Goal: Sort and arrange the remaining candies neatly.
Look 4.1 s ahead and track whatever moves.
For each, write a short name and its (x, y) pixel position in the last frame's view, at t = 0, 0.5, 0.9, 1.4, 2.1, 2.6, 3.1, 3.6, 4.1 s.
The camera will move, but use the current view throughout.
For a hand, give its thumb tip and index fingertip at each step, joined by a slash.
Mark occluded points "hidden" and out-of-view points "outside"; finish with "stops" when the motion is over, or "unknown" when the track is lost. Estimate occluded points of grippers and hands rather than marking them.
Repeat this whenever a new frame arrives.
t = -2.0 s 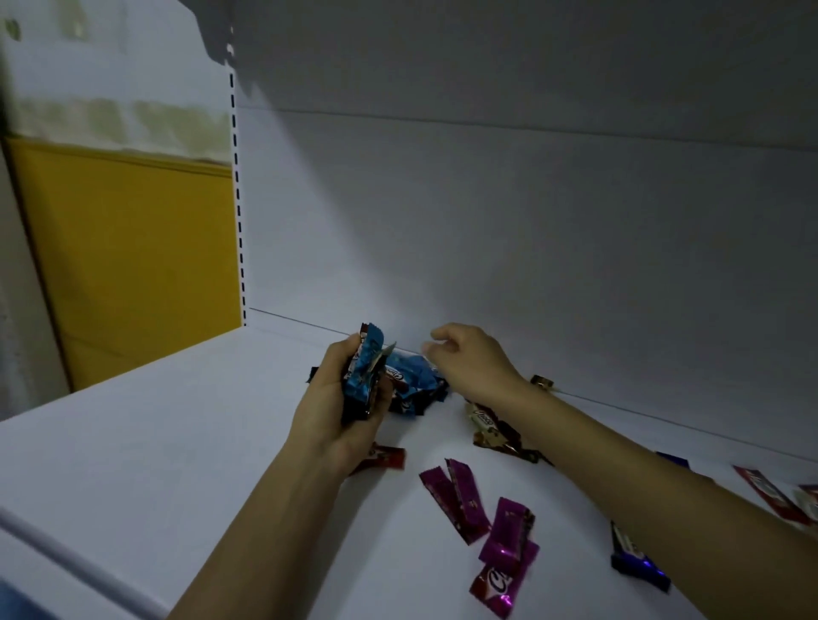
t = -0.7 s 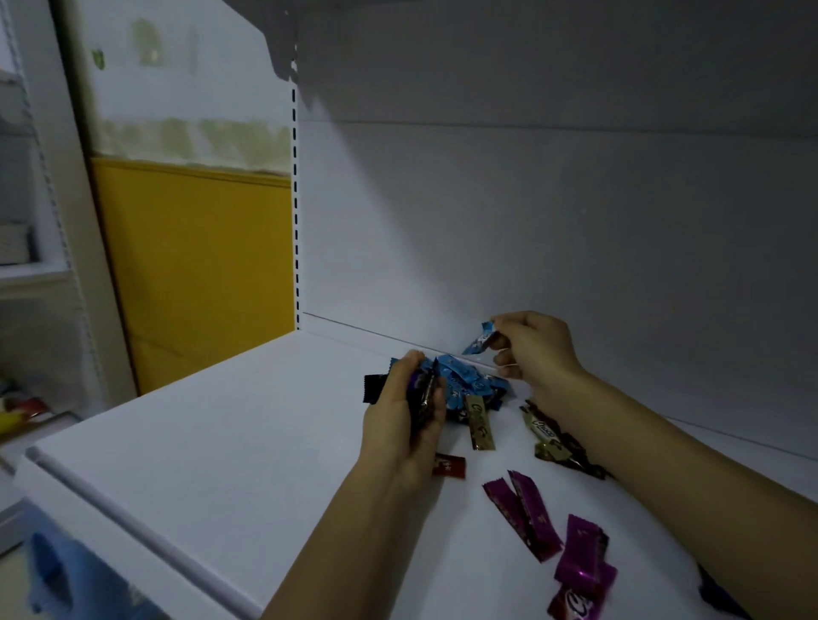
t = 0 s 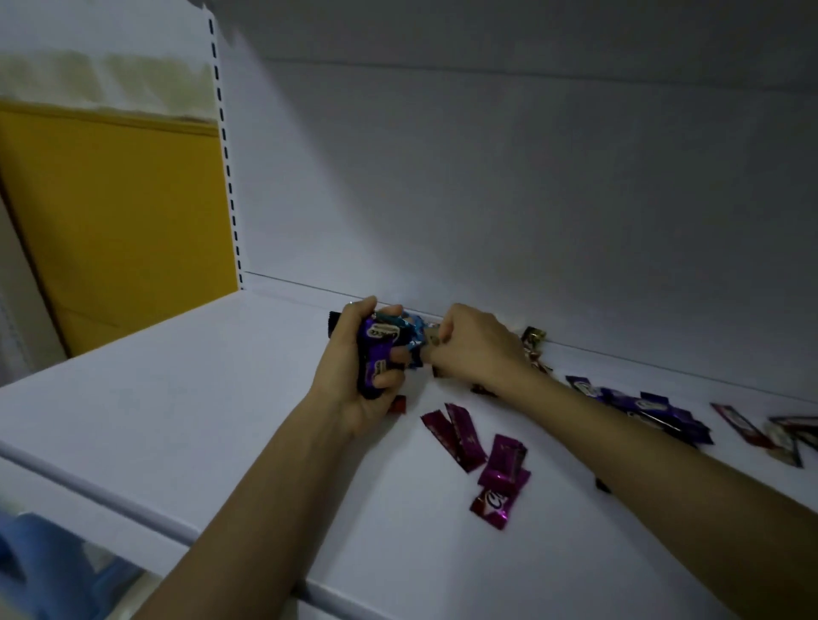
bunch of blue and purple candies: (377, 354) (406, 360) (416, 375) (435, 391) (471, 396) (471, 413) (470, 403) (434, 385) (460, 395)
gold wrapped candy: (433, 336) (525, 377) hidden hidden hidden hidden hidden hidden hidden
purple wrapped candy: (381, 335) (412, 347) (421, 350) (536, 347) hidden hidden hidden hidden hidden
light blue wrapped candy: hidden hidden hidden (443, 354) (496, 382) (500, 390) (503, 392) (462, 301) hidden
purple wrapped candy: hidden hidden hidden hidden (461, 365) (465, 374) (471, 375) (422, 351) (497, 348)
left hand: (383, 302)/(404, 316) (418, 306)/(446, 323) (421, 310)/(456, 340) (466, 349)/(490, 353) (515, 373)/(533, 383) (521, 383)/(542, 388) (520, 397)/(515, 412) (463, 350)/(478, 356) (518, 376)/(518, 412)
right hand: (417, 349)/(440, 335) (506, 323)/(516, 327) (417, 348)/(424, 334) (539, 339)/(533, 331) (634, 388)/(631, 380) (599, 417)/(593, 407) (505, 376)/(496, 369) (472, 304)/(466, 305) (491, 338)/(487, 349)

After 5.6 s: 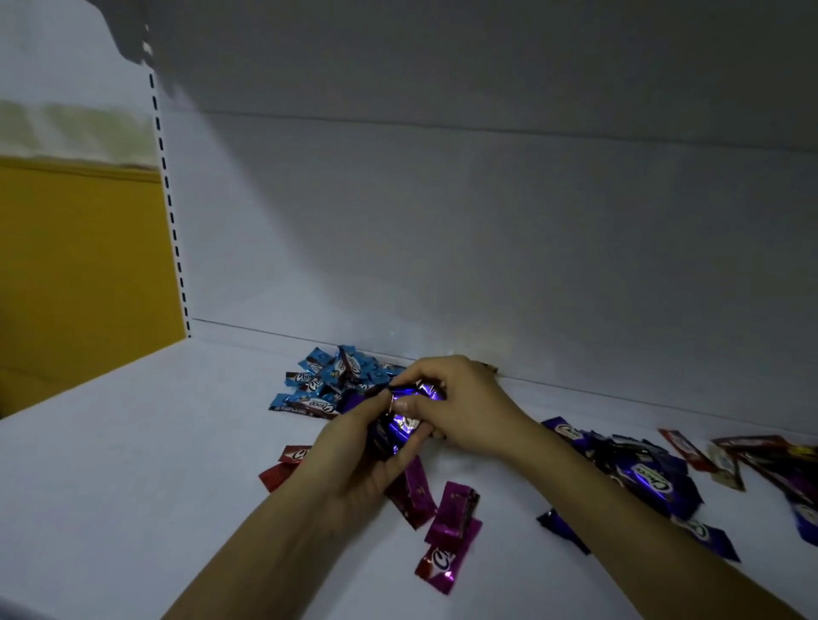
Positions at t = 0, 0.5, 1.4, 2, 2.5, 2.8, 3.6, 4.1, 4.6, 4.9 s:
bunch of blue and purple candies: (380, 424) (402, 406) (572, 426) (606, 433) (620, 453) hidden hidden hidden hidden hidden
purple wrapped candy: (412, 407) (619, 417) hidden hidden hidden hidden hidden hidden hidden hidden
bunch of mixed red and gold candies: (776, 463) (776, 463) (776, 463) (776, 463) (776, 463) (776, 463) (776, 463) outside (816, 483) (803, 486)
left hand: (404, 394)/(418, 396) (423, 401)/(423, 396) (592, 391)/(640, 406) (652, 420)/(671, 396) (697, 479)/(607, 443) (675, 525)/(614, 429) outside outside/(800, 433) outside/(802, 441) outside/(810, 455)
right hand: (394, 399)/(388, 384) (606, 423)/(603, 414) (703, 429)/(692, 416) (640, 459)/(633, 445) (673, 462)/(672, 454) (662, 473)/(649, 456) outside outside outside outside/(814, 458)

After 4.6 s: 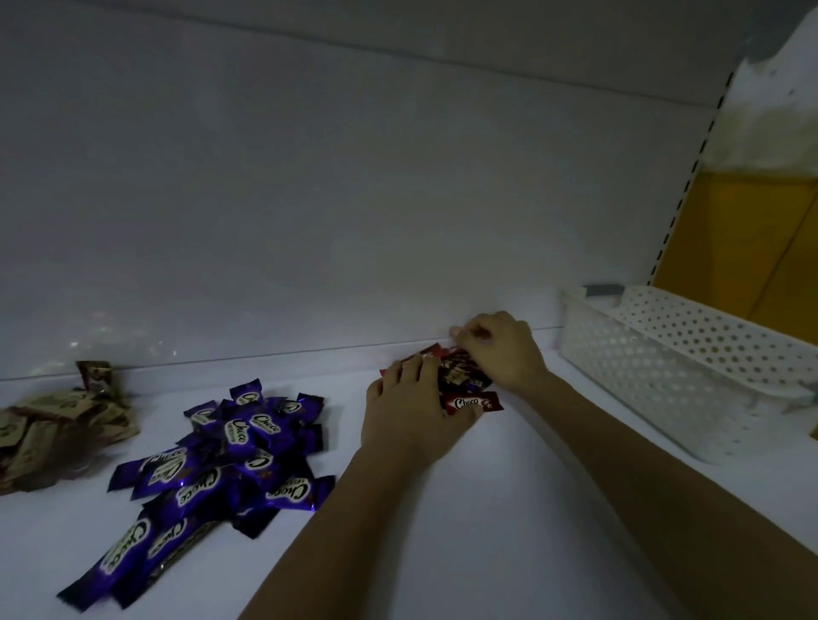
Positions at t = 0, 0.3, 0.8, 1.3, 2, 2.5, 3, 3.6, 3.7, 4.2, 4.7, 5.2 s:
bunch of mixed red and gold candies: (454, 376) (447, 381) (478, 430) (499, 421) (481, 358) (349, 380) (57, 459) outside outside outside hidden hidden
gold wrapped candy: hidden hidden hidden hidden hidden (318, 333) (36, 378) outside outside outside hidden hidden
purple wrapped candy: hidden hidden hidden hidden hidden (349, 367) (94, 428) outside outside outside hidden hidden
left hand: (478, 399)/(435, 345) (473, 401)/(442, 355) (522, 476)/(454, 370) (525, 443)/(487, 384) (488, 373)/(481, 375) (363, 371)/(361, 369) (108, 447)/(143, 411) outside outside outside outside unknown
right hand: (451, 328)/(458, 337) (452, 353)/(454, 354) (508, 372)/(496, 384) (516, 379)/(499, 388) (543, 345)/(517, 337) (406, 477)/(398, 448) (153, 384)/(130, 366) outside outside outside outside outside

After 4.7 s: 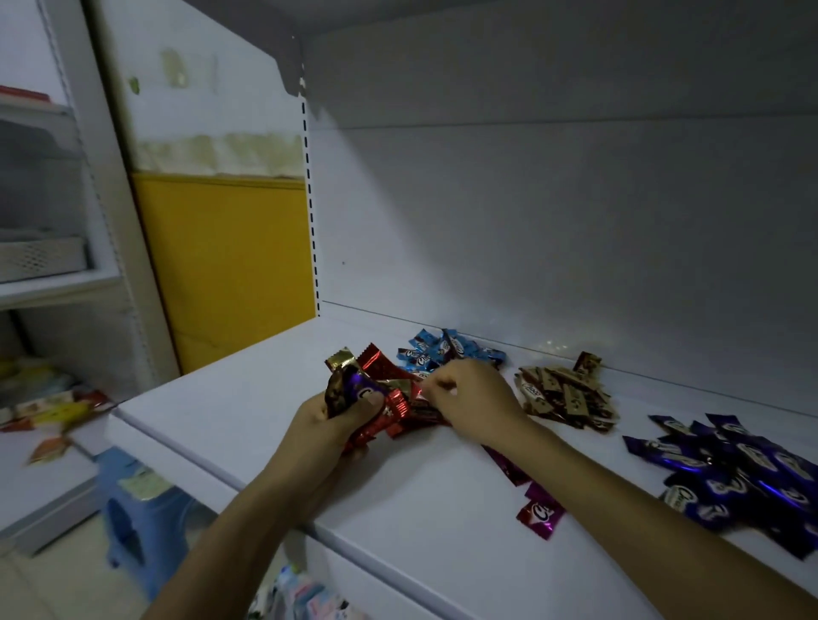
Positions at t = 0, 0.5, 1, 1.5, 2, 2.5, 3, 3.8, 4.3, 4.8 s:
bunch of mixed red and gold candies: (364, 395) (370, 407) (374, 411) (388, 423) (374, 411) (364, 404) (354, 398) (360, 407) (373, 415) (373, 417)
red wrapped candy: (376, 362) (430, 370) hidden hidden hidden hidden hidden hidden hidden hidden
red wrapped candy: hidden hidden hidden hidden hidden (403, 401) (399, 397) (418, 373) hidden hidden
gold wrapped candy: (340, 360) (351, 367) (357, 375) (378, 385) (359, 373) (345, 365) (333, 364) (347, 373) (367, 383) (464, 367)
purple wrapped candy: (362, 386) (372, 397) (380, 402) (395, 414) (382, 401) (372, 394) (363, 387) (373, 399) (388, 409) (388, 407)
left hand: (382, 396)/(384, 390) (387, 403)/(392, 401) (391, 412)/(394, 407) (406, 426)/(409, 431) (391, 406)/(395, 415) (379, 394)/(380, 398) (366, 389)/(370, 395) (379, 402)/(386, 401) (395, 411)/(402, 415) (396, 412)/(399, 423)
right hand: (413, 381)/(425, 404) (426, 364)/(419, 355) (418, 370)/(414, 367) (389, 389)/(389, 393) (406, 363)/(417, 374) (402, 399)/(411, 388) (404, 395)/(413, 404) (440, 362)/(435, 366) (378, 391)/(368, 378) (483, 349)/(477, 340)

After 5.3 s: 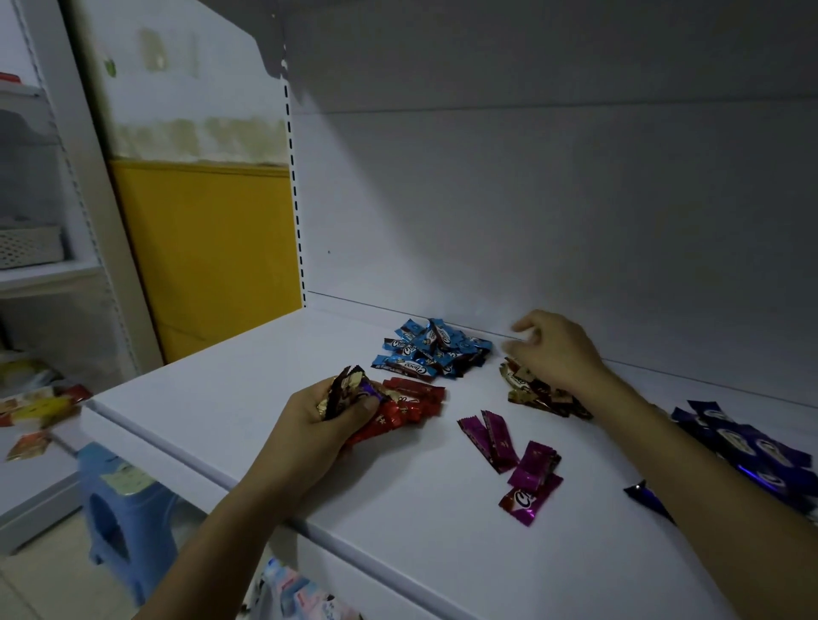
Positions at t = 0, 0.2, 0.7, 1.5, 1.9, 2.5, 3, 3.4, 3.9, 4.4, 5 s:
bunch of mixed red and gold candies: (354, 398) (353, 397) (345, 400) (337, 395) (340, 403) (588, 389) (700, 399) (634, 391) (397, 411) (377, 417) (392, 433)
gold wrapped candy: hidden (354, 383) (422, 329) hidden hidden hidden hidden hidden hidden hidden hidden
purple wrapped candy: (367, 389) (368, 392) (361, 391) (358, 379) (394, 369) (725, 416) hidden hidden hidden hidden hidden
red wrapped candy: hidden hidden hidden hidden hidden (617, 409) (736, 436) (741, 428) (588, 416) hidden hidden
gold wrapped candy: hidden hidden hidden hidden hidden hidden hidden hidden hidden (386, 395) (415, 385)
left hand: (375, 393)/(381, 393) (373, 395)/(377, 370) (367, 397)/(376, 386) (370, 395)/(366, 379) (374, 400)/(381, 381) (617, 378)/(639, 370) (751, 407)/(765, 385) (658, 355)/(694, 376) (427, 381)/(450, 371) (370, 385)/(423, 368) (394, 385)/(449, 418)
right hand: (502, 341)/(509, 330) (389, 364)/(380, 366) (447, 332)/(443, 329) (356, 395)/(348, 379) (388, 360)/(388, 358) (735, 425)/(716, 397) (759, 407)/(750, 410) (764, 417)/(769, 399) (600, 405)/(597, 389) (420, 406)/(398, 403) (421, 355)/(423, 363)

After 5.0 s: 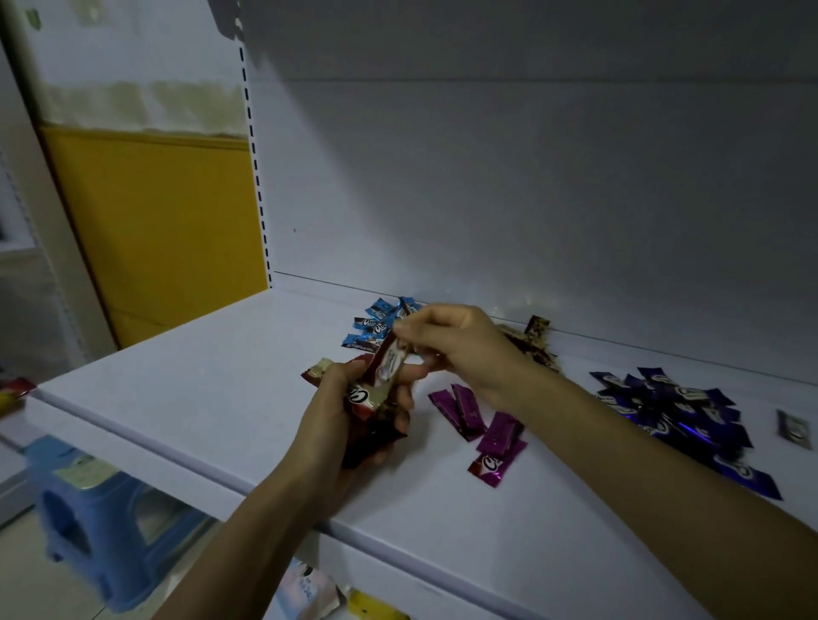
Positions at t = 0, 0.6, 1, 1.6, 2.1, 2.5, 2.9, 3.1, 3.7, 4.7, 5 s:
bunch of mixed red and gold candies: (367, 407) (382, 419) (386, 428) (358, 406) (351, 418) (364, 397) (369, 419) (354, 408) hidden hidden hidden
gold wrapped candy: (322, 373) (352, 371) (361, 374) hidden hidden hidden hidden hidden hidden hidden hidden
gold wrapped candy: hidden hidden hidden (357, 396) (355, 400) (501, 319) (513, 339) (524, 347) stops
red wrapped candy: hidden hidden hidden hidden hidden hidden hidden (356, 404) (404, 327) hidden hidden
left hand: (368, 360)/(423, 390) (388, 371)/(435, 390) (414, 378)/(423, 398) (345, 342)/(400, 353) (338, 333)/(411, 358) (403, 393)/(398, 353) (383, 374)/(399, 353) (335, 348)/(383, 348) (379, 384)/(352, 341) outside outside
right hand: (394, 329)/(396, 338) (523, 297)/(520, 298) (357, 363)/(354, 375) (534, 309)/(529, 309) (349, 401)/(330, 375) (492, 308)/(499, 306) (513, 327)/(519, 316) (390, 353)/(397, 347) (409, 333)/(402, 313) (816, 452)/(787, 423) outside

